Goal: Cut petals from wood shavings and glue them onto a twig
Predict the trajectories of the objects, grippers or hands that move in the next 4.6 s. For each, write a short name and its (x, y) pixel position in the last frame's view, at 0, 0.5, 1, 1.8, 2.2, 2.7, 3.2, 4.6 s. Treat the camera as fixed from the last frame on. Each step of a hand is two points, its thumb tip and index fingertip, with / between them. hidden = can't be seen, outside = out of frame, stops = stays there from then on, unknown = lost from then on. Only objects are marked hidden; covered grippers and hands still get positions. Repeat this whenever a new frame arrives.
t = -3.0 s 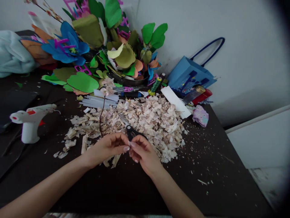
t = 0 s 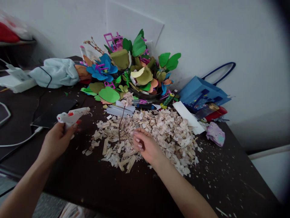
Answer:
white hot glue gun: (72, 117) (89, 131) (97, 134) (100, 135) (100, 134) (101, 136) stops
small wood-shaving petal: (135, 130) (128, 122) (127, 121) (128, 122) stops
left hand: (79, 126)/(76, 127) (91, 143)/(93, 139) (97, 147)/(99, 143) (99, 147)/(102, 138) (99, 146)/(102, 139) (100, 148)/(102, 141) stops
right hand: (134, 133)/(137, 135) (130, 124)/(132, 126) (130, 123)/(133, 126) (130, 124)/(133, 127) (130, 125)/(134, 127) stops

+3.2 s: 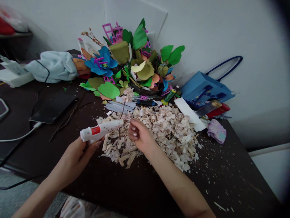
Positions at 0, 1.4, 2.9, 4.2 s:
white hot glue gun: (100, 131) (101, 132) (87, 117) (84, 113)
small wood-shaving petal: (129, 119) (129, 120) (132, 124) (146, 120)
left hand: (100, 143)/(102, 136) (100, 144)/(102, 138) (89, 127)/(88, 123) (127, 104)/(124, 104)
right hand: (131, 122)/(135, 125) (131, 123)/(135, 125) (133, 126)/(134, 128) (148, 120)/(148, 123)

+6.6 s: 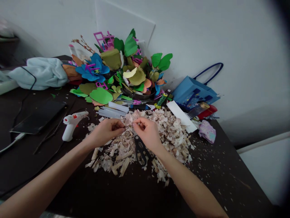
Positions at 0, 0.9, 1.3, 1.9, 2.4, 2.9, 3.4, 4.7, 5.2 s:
thin twig with wood-shaving flower: (113, 137) (113, 137) (113, 137) (113, 138) (113, 137) (109, 136) (109, 131) (109, 129) (113, 123)
left hand: (126, 130)/(124, 131) (127, 131)/(124, 132) (127, 131)/(124, 132) (126, 131)/(124, 132) (126, 130)/(123, 132) (122, 125)/(120, 127) (121, 117)/(118, 119) (118, 116)/(116, 117) (128, 138)/(125, 141)
right hand: (135, 125)/(133, 128) (133, 125)/(131, 128) (133, 126)/(132, 128) (132, 126)/(131, 127) (135, 123)/(133, 126) (137, 130)/(133, 131) (135, 147)/(132, 150) (150, 150)/(145, 154) (177, 151)/(175, 162)

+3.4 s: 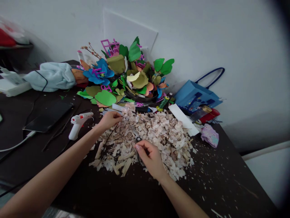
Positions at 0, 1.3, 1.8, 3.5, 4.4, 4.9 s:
black-handled scissors: (138, 140) (138, 140) (138, 140) (138, 140) (138, 140) (142, 145)
thin twig with wood-shaving flower: (112, 132) (112, 130) (119, 124) stops
left hand: (124, 119)/(121, 120) (121, 117)/(119, 118) (131, 139)/(127, 142) (106, 125)/(113, 126) (110, 129)/(116, 132) (111, 128)/(116, 132)
right hand: (137, 147)/(134, 150) (151, 151)/(147, 155) (178, 152)/(176, 164) (192, 162)/(188, 172) (159, 155)/(158, 153) (148, 159)/(148, 152)

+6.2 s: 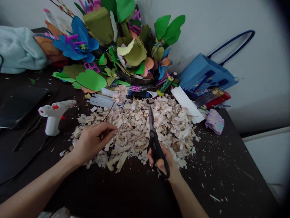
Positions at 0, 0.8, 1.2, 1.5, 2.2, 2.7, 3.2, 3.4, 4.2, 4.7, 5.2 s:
black-handled scissors: (154, 139) (160, 141) (165, 139) (165, 138) (162, 138) (160, 136) (160, 136) (159, 136) (160, 138) (162, 138) (163, 138)
small wood shaving scrap: hidden hidden hidden hidden (133, 136) (140, 147) (140, 148) (140, 148) hidden hidden hidden
left hand: (116, 132)/(117, 131) (123, 143)/(124, 144) (119, 134)/(120, 133) (125, 135)/(123, 137) (133, 136)/(130, 139) (139, 147)/(138, 149) (138, 149)/(137, 151) (139, 148)/(137, 151) (121, 125)/(119, 124) (120, 124)/(119, 123) (118, 123)/(117, 121)
right hand: (159, 165)/(150, 155) (156, 168)/(150, 153) (158, 158)/(152, 153) (158, 157)/(153, 152) (146, 157)/(149, 152) (142, 152)/(146, 147) (143, 152)/(146, 148) (142, 151)/(145, 148) (143, 153)/(145, 152) (145, 153)/(147, 152) (146, 153)/(148, 151)

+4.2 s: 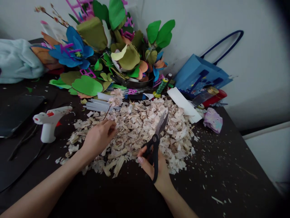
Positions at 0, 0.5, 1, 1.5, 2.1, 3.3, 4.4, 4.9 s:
pale wood shaving strip: hidden hidden (114, 124) (126, 137) (136, 153) (136, 152) (135, 149) hidden
left hand: (117, 129)/(115, 128) (116, 128)/(115, 127) (113, 127)/(113, 125) (123, 141)/(124, 139) (134, 154)/(133, 155) (131, 152)/(133, 155) (128, 151)/(131, 153) (121, 142)/(123, 144)
right hand: (139, 157)/(141, 155) (141, 156)/(143, 155) (142, 156)/(144, 154) (140, 154)/(142, 150) (139, 153)/(142, 149) (137, 156)/(140, 151) (140, 153)/(143, 150) (139, 154)/(143, 151)

